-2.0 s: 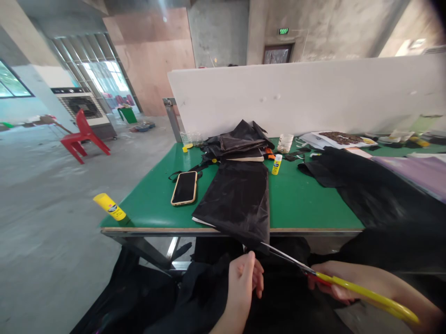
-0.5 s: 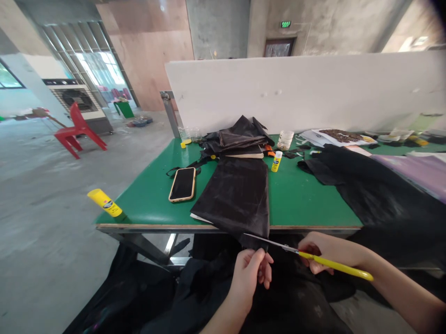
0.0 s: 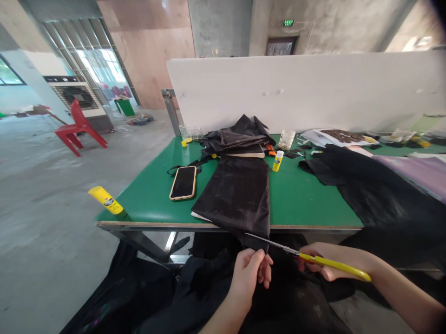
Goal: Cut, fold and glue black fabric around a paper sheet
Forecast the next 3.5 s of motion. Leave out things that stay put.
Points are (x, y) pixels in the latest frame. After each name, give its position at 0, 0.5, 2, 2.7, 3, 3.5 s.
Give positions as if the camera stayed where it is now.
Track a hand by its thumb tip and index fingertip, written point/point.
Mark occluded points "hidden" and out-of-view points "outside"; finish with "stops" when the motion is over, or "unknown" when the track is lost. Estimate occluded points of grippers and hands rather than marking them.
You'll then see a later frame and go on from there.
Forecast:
scissors with yellow and red handles: (304, 256) (306, 259) (289, 248) (277, 245) (279, 246) (288, 258)
left hand: (263, 248)/(272, 265) (264, 250)/(272, 267) (263, 253)/(272, 271) (262, 253)/(270, 272) (262, 256)/(271, 275) (265, 267)/(272, 290)

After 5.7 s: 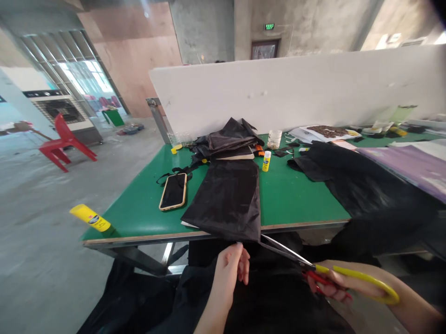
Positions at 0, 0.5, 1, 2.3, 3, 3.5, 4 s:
scissors with yellow and red handles: (318, 269) hidden hidden (299, 257) (300, 259) (301, 259) hidden

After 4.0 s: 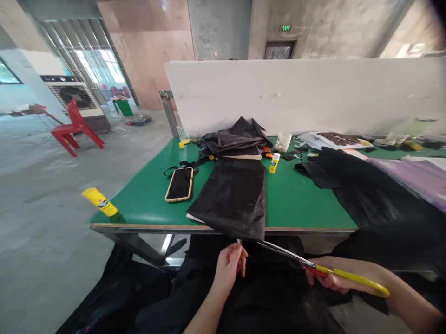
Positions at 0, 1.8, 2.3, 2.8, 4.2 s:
scissors with yellow and red handles: hidden (303, 266) (308, 257) (294, 248) (300, 258)

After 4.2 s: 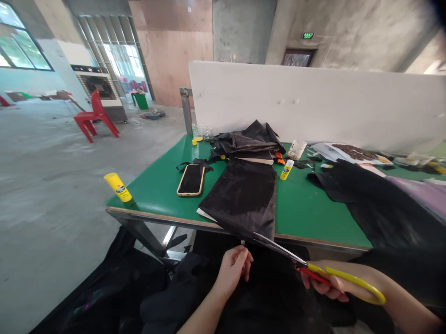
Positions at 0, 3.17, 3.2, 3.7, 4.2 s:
scissors with yellow and red handles: (311, 269) (292, 247) stops
right hand: (329, 282)/(311, 289) (300, 253)/(301, 268) (299, 253)/(302, 268) (296, 259)/(311, 260) (304, 265)/(303, 269)

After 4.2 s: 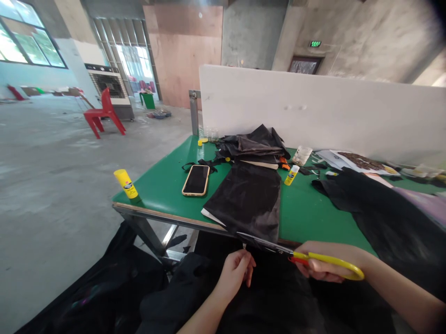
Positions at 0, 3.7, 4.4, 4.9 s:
scissors with yellow and red handles: (297, 256) (327, 277) (324, 275) (324, 278)
right hand: (310, 272)/(308, 277) (335, 296)/(328, 291) (329, 292)/(339, 293) (334, 299)/(332, 297)

